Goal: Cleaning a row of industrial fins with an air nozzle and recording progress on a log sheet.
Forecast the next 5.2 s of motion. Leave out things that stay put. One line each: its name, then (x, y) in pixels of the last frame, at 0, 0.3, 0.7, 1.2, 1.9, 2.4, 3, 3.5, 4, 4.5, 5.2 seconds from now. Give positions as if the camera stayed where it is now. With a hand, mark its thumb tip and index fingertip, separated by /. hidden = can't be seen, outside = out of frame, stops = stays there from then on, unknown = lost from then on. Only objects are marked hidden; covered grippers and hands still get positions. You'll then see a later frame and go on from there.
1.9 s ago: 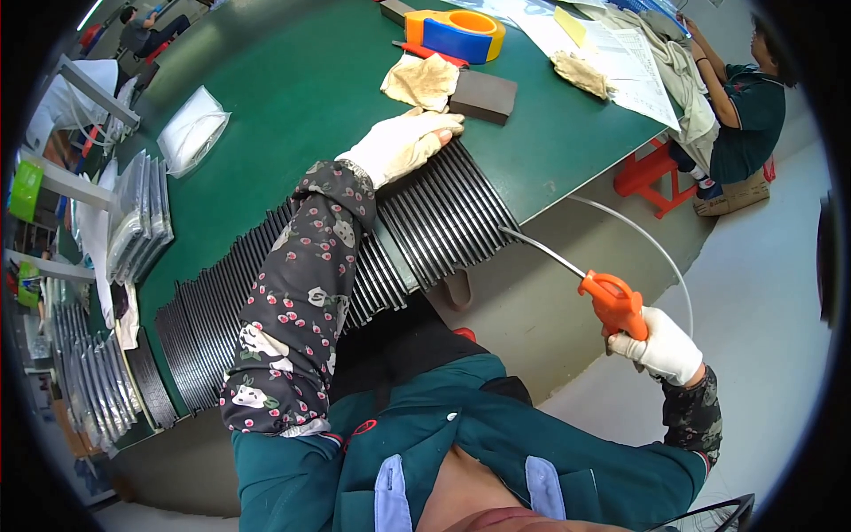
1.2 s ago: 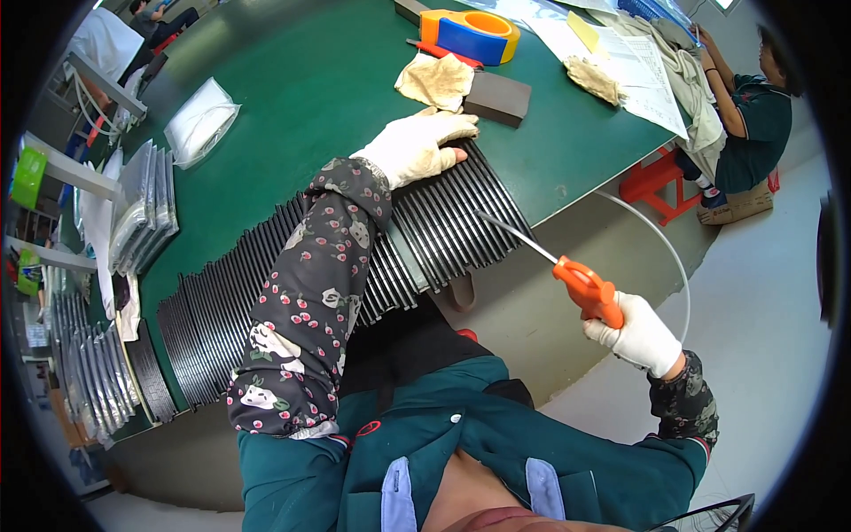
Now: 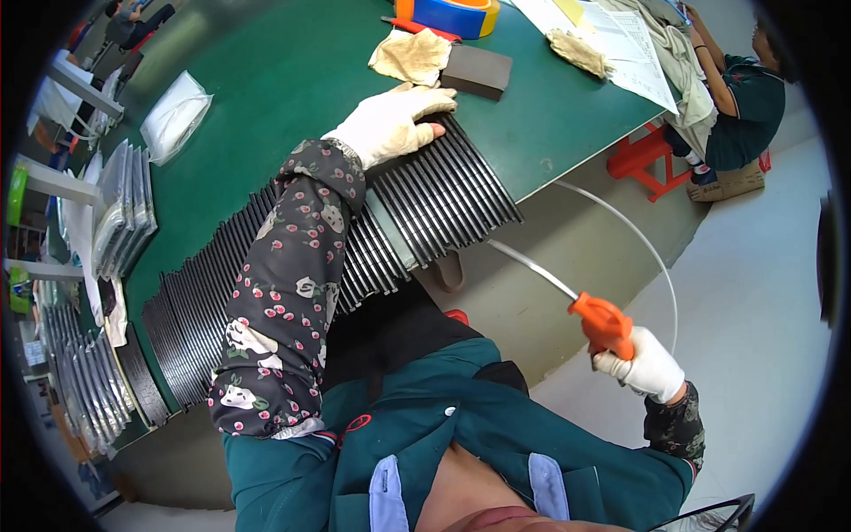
orange air blow gun: (602, 323) (619, 308) (632, 273) (613, 300) (604, 293) (573, 319) (555, 323) (546, 326) (545, 320) (512, 345) (502, 346)
row of black rods: (364, 239) (360, 239) (354, 241) (362, 245) (397, 231) (339, 242) (331, 258) (330, 261) (328, 266) (304, 279) (304, 280)
left hand: (434, 132)/(448, 105) (436, 132)/(450, 104) (433, 134)/(444, 108) (462, 147)/(462, 123) (493, 133)/(481, 108) (375, 156)/(381, 97) (379, 170)/(387, 124) (392, 163)/(400, 117) (398, 162)/(402, 115) (301, 245)/(302, 173) (321, 203)/(328, 154)
right hand: (596, 359)/(597, 349) (608, 346)/(610, 344) (616, 313)/(614, 307) (601, 341)/(600, 329) (596, 332)/(597, 318) (573, 352)/(569, 336) (557, 354)/(559, 340) (546, 364)/(553, 348) (543, 364)/(548, 350) (521, 380)/(527, 361) (508, 382)/(513, 365)

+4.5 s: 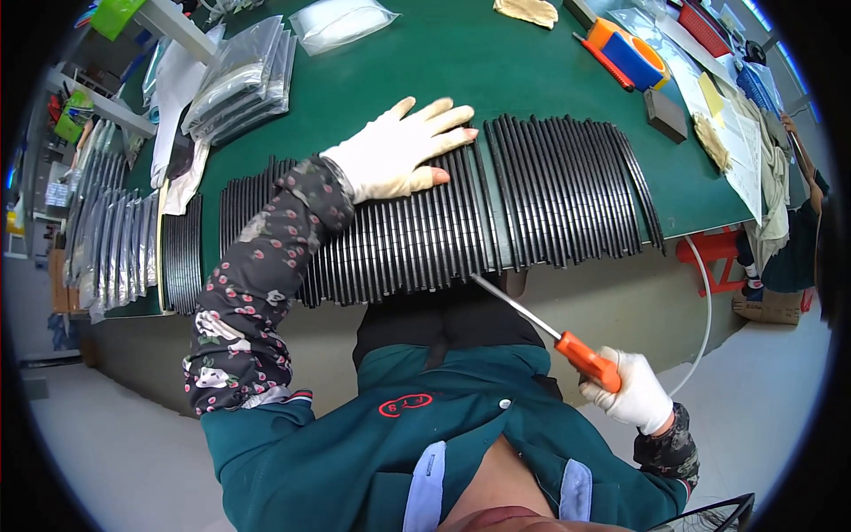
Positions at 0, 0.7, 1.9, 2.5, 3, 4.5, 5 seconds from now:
orange air blow gun: (586, 359) (582, 356) (553, 352) (561, 342) (556, 258) (441, 193) (401, 192)
row of black rods: (428, 226) (421, 227) hidden (395, 222) (399, 218) (375, 223) (367, 224)
left hand: (450, 193)/(470, 130) (475, 166)/(501, 127) unknown
right hand: (583, 392)/(591, 378) (576, 389)/(584, 376) (548, 395)/(556, 374) (557, 380)/(565, 364) (563, 313)/(574, 289) (469, 248)/(487, 225) (434, 237)/(446, 210)

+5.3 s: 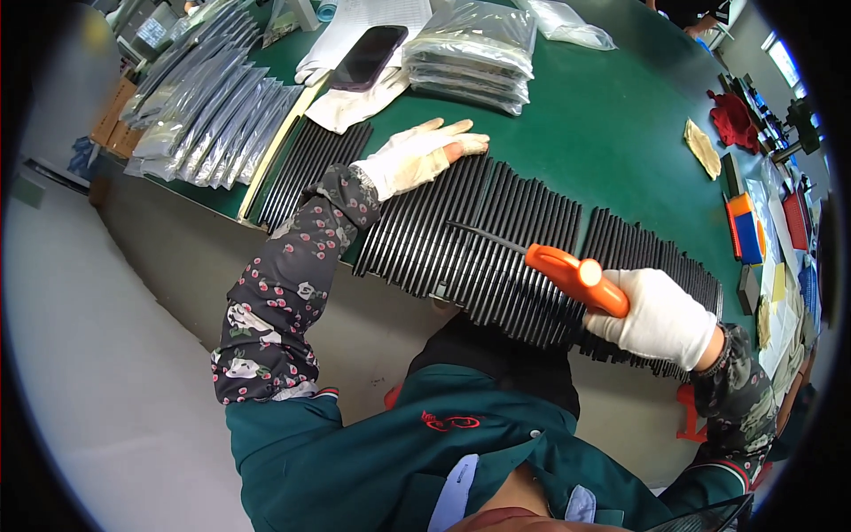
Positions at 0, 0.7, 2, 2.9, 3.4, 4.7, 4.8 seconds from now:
orange air blow gun: (573, 275) (554, 239) (559, 235) (604, 256) (612, 279) (646, 316) (649, 313)
row of black rods: (532, 273) (520, 264) (521, 261) (556, 273) (541, 273) (555, 276) (556, 278)
left hand: (455, 154)/(478, 134) (455, 146)/(483, 131) (448, 137)/(478, 136) (470, 179)/(504, 162) (473, 182)/(505, 165) (534, 248)/(564, 193) (533, 248)/(564, 196)
right hand: (593, 318)/(600, 298) (569, 298)/(578, 279) (574, 293)/(579, 274) (610, 318)/(617, 301) (623, 328)/(628, 314) (649, 361)/(651, 348) (647, 360)/(650, 347)

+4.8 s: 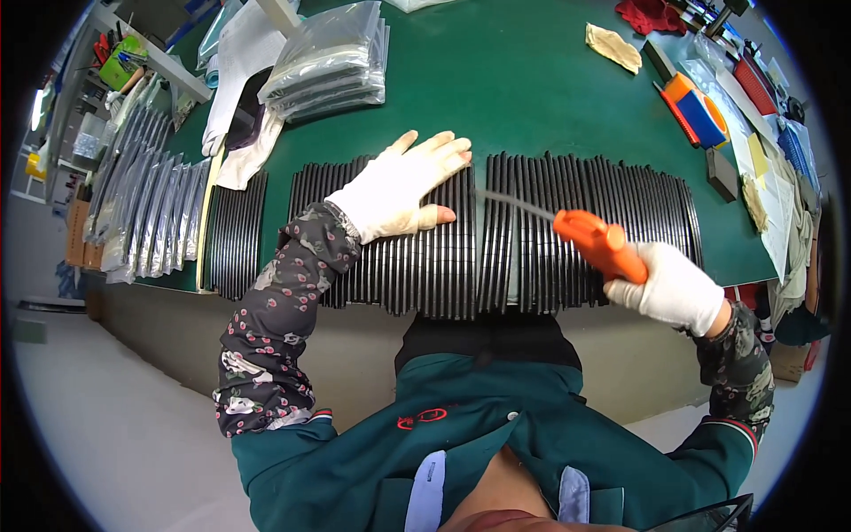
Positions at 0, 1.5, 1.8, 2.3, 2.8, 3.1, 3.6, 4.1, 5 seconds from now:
orange air blow gun: (598, 242) (635, 232) (648, 243) (697, 274) (692, 281) (701, 294) (705, 262) (716, 261) (721, 251)
row of black rods: (489, 239) (494, 217) (500, 214) (521, 227) (538, 221) (525, 228) (533, 236) (536, 237) (541, 238)
left hand: (452, 220)/(464, 157) (523, 326)/(559, 271) (525, 328)/(561, 269) (568, 352)/(605, 290) (566, 340)/(613, 275) (582, 147)/(594, 126) (610, 168)/(620, 165) unknown
right hand: (612, 295)/(615, 278) (639, 282)/(643, 269) (650, 293)/(654, 283) (683, 321)/(684, 313) (685, 323)/(687, 311) (700, 335)/(704, 322) (711, 310)/(714, 296) (721, 303)/(724, 293) (720, 293)/(721, 287)

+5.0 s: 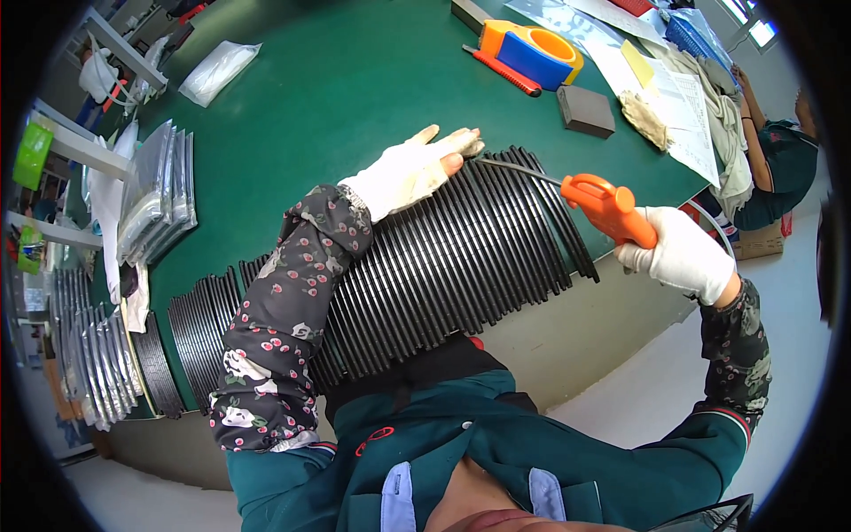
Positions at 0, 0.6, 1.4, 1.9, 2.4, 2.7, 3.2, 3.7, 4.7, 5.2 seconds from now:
orange air blow gun: (606, 207) (621, 232) (618, 243) (663, 231) (665, 270) (671, 275) (656, 283) (656, 281) (658, 297) (612, 234)
row of black rods: (380, 282) (384, 283) (398, 278) (406, 278) (403, 280) (404, 281) (403, 282) (402, 282) (397, 274) (389, 269)
left hand: (451, 164)/(474, 137) (462, 163)/(480, 134) (510, 157)/(526, 132) (533, 181)/(554, 153) (512, 176)/(534, 165) (515, 176)/(530, 168) (516, 178)/(530, 168) (518, 179)/(534, 165) (514, 146)/(520, 124) (453, 131)/(477, 137)
right hand: (618, 261)/(624, 248) (633, 284)/(634, 268) (632, 295)/(633, 280) (666, 281)/(669, 273) (670, 316)/(672, 305) (674, 319)/(676, 310) (663, 328)/(664, 317) (661, 327)/(661, 315) (660, 340)/(658, 322) (623, 277)/(628, 262)

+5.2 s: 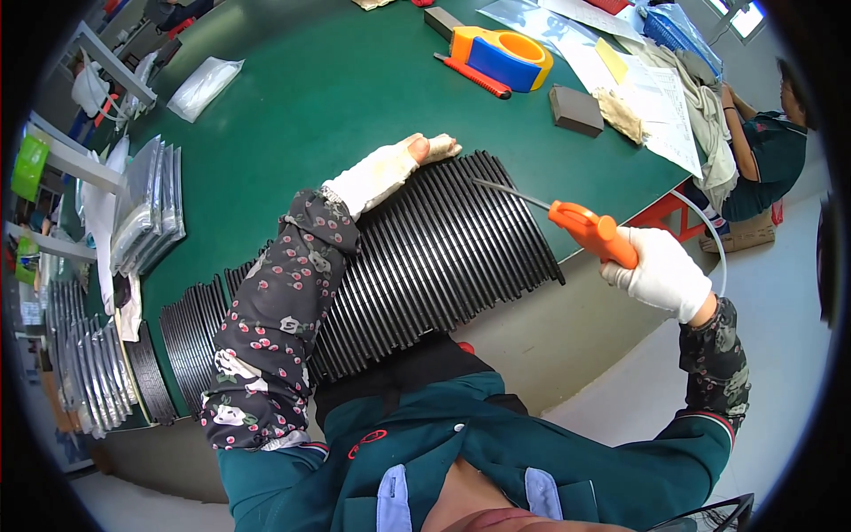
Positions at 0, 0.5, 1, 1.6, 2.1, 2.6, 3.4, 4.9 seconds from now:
orange air blow gun: (590, 231) (578, 260) (574, 257) (579, 267) (618, 308) (584, 302) (517, 264) (505, 307)
row of black rods: (367, 277) (351, 289) (345, 295) (347, 294) (349, 290) (339, 296) (330, 302) (325, 309)
left hand: (423, 138)/(451, 144) (385, 117)/(427, 123) (371, 157)/(418, 162) (388, 172)/(419, 161) (383, 168)/(416, 159) (360, 160)/(402, 148) (334, 204)/(369, 172) (348, 209)/(376, 166)
right hand: (604, 274)/(609, 259) (593, 301)/(598, 284) (591, 297)/(593, 280) (592, 308)/(592, 289) (631, 341)/(631, 325) (602, 342)/(604, 321) (535, 304)/(542, 280) (526, 346)/(526, 318)

